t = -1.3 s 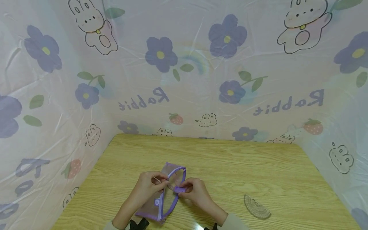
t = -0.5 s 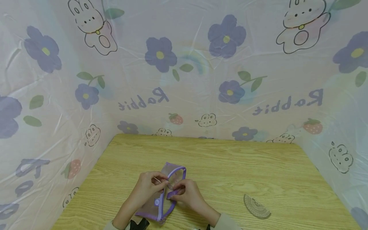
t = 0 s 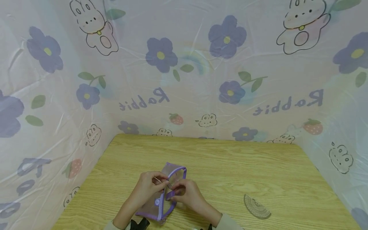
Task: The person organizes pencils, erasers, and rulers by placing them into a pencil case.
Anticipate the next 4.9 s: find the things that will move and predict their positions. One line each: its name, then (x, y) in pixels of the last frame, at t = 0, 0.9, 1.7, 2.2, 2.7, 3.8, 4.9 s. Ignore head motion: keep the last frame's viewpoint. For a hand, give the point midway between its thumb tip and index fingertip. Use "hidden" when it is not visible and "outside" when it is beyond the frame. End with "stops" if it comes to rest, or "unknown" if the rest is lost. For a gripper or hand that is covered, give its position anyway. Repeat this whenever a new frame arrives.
right hand: (173, 196) (178, 192) (183, 191) (187, 190) (193, 188) (206, 187) (220, 190)

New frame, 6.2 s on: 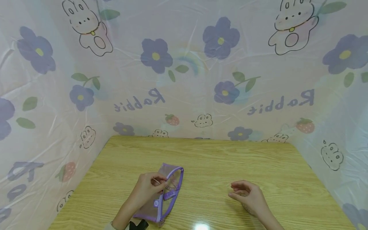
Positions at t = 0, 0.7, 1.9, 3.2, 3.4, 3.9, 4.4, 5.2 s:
right hand: (233, 191) (240, 193) (254, 198) (256, 209) stops

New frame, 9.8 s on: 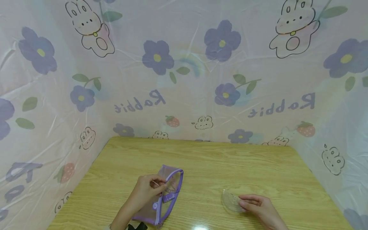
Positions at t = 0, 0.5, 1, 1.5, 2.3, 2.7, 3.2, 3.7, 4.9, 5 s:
clear plastic protractor: (232, 202) (223, 198) (213, 195) (209, 192) (203, 188) (195, 187) (187, 185) (179, 184) (174, 183) (174, 183)
right hand: (241, 201) (232, 197) (222, 193) (218, 191) (212, 188) (204, 186) (196, 184) (191, 182) (183, 182) (182, 182)

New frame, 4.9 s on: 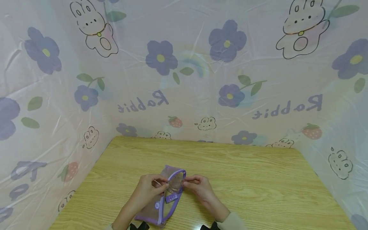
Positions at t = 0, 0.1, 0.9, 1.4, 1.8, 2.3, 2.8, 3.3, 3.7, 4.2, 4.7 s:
left hand: (170, 186) (170, 186) (170, 186) (170, 186) (169, 186) (169, 186) (171, 186) (173, 188) (173, 190) (164, 183) (153, 174)
right hand: (185, 183) (185, 183) (182, 186) (180, 188) (178, 189) (182, 186) (193, 181) (208, 178) (217, 179) (224, 180) (235, 178)

